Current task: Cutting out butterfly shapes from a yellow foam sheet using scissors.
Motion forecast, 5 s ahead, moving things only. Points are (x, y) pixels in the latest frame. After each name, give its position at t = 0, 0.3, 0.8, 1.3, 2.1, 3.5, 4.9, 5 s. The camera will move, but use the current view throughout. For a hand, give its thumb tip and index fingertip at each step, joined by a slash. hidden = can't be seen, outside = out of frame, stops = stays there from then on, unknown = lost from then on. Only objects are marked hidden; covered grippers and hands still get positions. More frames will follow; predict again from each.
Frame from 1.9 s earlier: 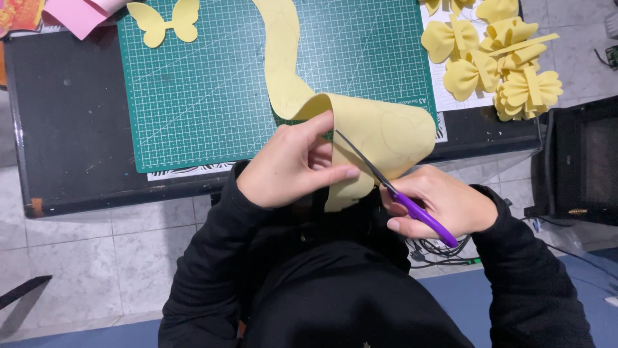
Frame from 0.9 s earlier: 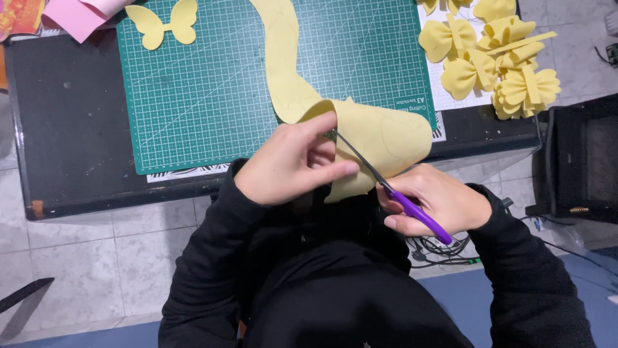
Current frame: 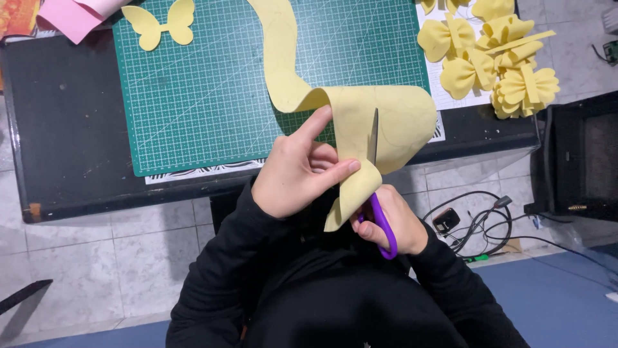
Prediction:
purple-handled scissors: (375, 193) (373, 195) (372, 192) (356, 187) (365, 186) (365, 157) (388, 108) (390, 115)
large yellow foam sheet: (355, 114) (354, 112) (353, 112) (346, 122) (328, 130) (329, 113) (295, 64) (295, 64)
left hand: (352, 165)/(340, 103) (351, 165)/(338, 102) (350, 160)/(331, 100) (326, 144)/(331, 145) (324, 157)/(326, 161) (331, 140)/(335, 142) (316, 151)/(316, 148) (318, 154)/(316, 146)
right hand: (355, 227)/(361, 227) (352, 226)/(365, 224) (348, 218)/(365, 220) (343, 228)/(353, 220) (357, 226)/(378, 210) (357, 196)/(381, 180) (342, 143)/(366, 131) (346, 148)/(369, 137)

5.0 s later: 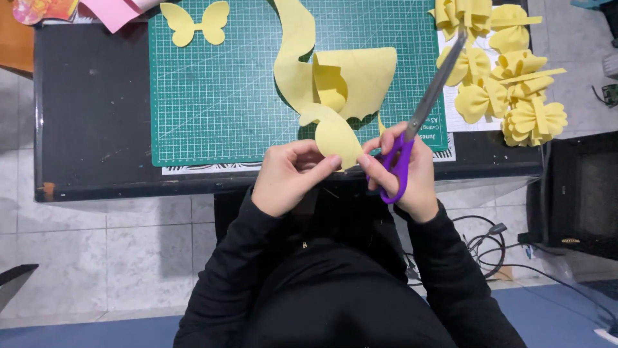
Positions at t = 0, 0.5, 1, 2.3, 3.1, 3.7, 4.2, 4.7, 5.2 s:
purple-handled scissors: (409, 132) (365, 206) (363, 201) (370, 204) (373, 201) (372, 200) (374, 194) stops
two-lobed yellow foam cutout: (335, 135) (340, 143) (344, 138) (353, 137) (353, 123) (356, 130) (335, 120) (330, 129) (328, 126)
left hand: (338, 161)/(336, 155) (345, 163)/(344, 158) (347, 170)/(346, 169) (353, 173)/(352, 172) (353, 165)/(343, 124) (356, 167)/(341, 120) (361, 171)/(334, 118) (363, 168)/(333, 123) (364, 166)/(335, 119)
right hand: (364, 159)/(386, 151) (353, 259)/(356, 233) (346, 252)/(356, 226) (349, 253)/(367, 233) (350, 250)/(367, 231) (350, 246)/(364, 225) (361, 242)/(356, 222) (365, 235)/(350, 225) (358, 235)/(355, 223)

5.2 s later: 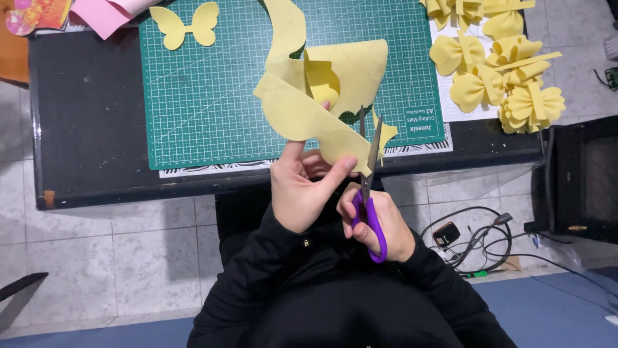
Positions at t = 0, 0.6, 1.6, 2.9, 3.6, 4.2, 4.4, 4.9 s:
purple-handled scissors: (366, 188) (369, 190) (370, 193) (372, 195) (375, 199) stops
two-lobed yellow foam cutout: (317, 123) (317, 124) (323, 120) (341, 127) (344, 132) (350, 137) (349, 141) (351, 146)
left hand: (355, 161)/(324, 115) (358, 165)/(330, 125) (349, 167)/(325, 122) (355, 171)/(333, 111) (352, 176)/(335, 115) (355, 176)/(342, 116) (355, 176)/(344, 115) (353, 173)/(348, 119)
right hand: (352, 232)/(350, 220) (356, 235)/(361, 227) (357, 237)/(367, 228) (363, 242)/(367, 226) (362, 244)/(377, 231) (365, 246)/(374, 228) (364, 246)/(381, 229) (369, 249)/(385, 229)

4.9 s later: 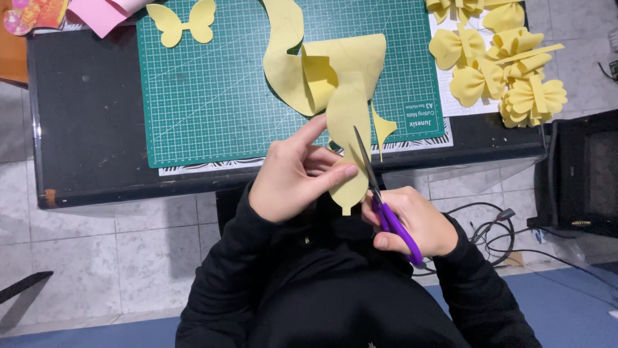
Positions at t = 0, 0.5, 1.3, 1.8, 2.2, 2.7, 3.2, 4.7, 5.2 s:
two-lobed yellow foam cutout: (350, 145) (356, 152) (363, 162) (362, 164) (361, 164) (358, 172) (355, 168) (360, 169) (360, 169)
left hand: (351, 172)/(346, 118) (351, 177)/(350, 120) (352, 182)/(360, 122) (352, 183)/(362, 122) (350, 181)/(358, 124) (351, 178)/(349, 115) (347, 171)/(346, 165) (358, 166)/(353, 172) (361, 162)/(355, 161)
right hand: (368, 247)/(384, 228) (373, 247)/(391, 228) (376, 253)/(391, 226) (377, 250)/(403, 228) (375, 249)/(403, 228) (356, 241)/(376, 231) (346, 232)/(362, 227) (342, 219)/(358, 218) (342, 221)/(359, 221)

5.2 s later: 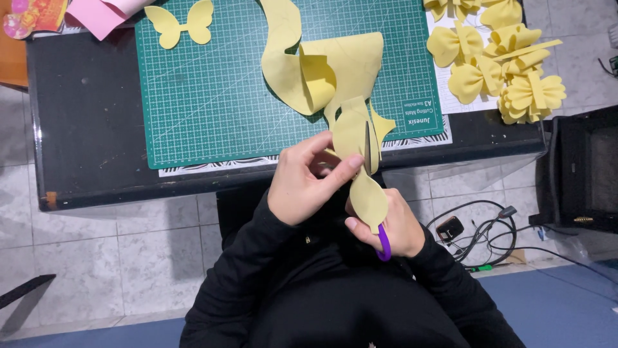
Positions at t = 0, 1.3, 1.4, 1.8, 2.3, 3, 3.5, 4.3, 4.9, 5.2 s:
two-lobed yellow foam cutout: (360, 166) (369, 166) (370, 167) (371, 169) (367, 171) (366, 175) (362, 180) (357, 183) stops
left hand: (360, 160)/(355, 159) (363, 159)/(361, 161) (364, 161)/(361, 164) (367, 163)/(364, 169) (364, 159)/(363, 160) (364, 162)/(363, 171) (362, 162)/(358, 176) (362, 163)/(356, 179) (361, 170)/(355, 183) (361, 171)/(356, 184)
right hand: (342, 219)/(360, 219) (347, 218)/(355, 218) (347, 219)/(354, 216) (348, 216)/(354, 212) (349, 216)/(361, 219) (350, 217)/(356, 214) (345, 213)/(355, 214) (356, 220)/(368, 217) (353, 222)/(372, 219) (352, 226)/(373, 225)

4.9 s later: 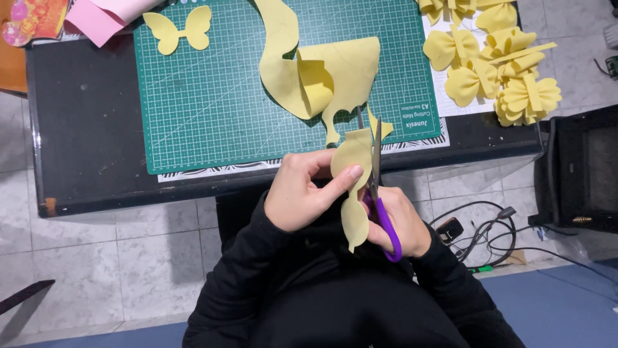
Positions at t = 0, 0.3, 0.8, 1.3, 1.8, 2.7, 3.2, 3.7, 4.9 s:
two-lobed yellow foam cutout: (353, 186) (353, 185) (350, 184) (351, 174) (350, 176) (350, 177) (347, 179) (350, 183) (363, 196)
right hand: (352, 223)/(371, 220) (351, 227)/(372, 226) (355, 226)/(366, 218) (359, 228)/(379, 229) (355, 226)/(369, 217) (358, 226)/(377, 217) (366, 229)/(387, 224) (366, 230)/(385, 223) (346, 233)/(354, 225)

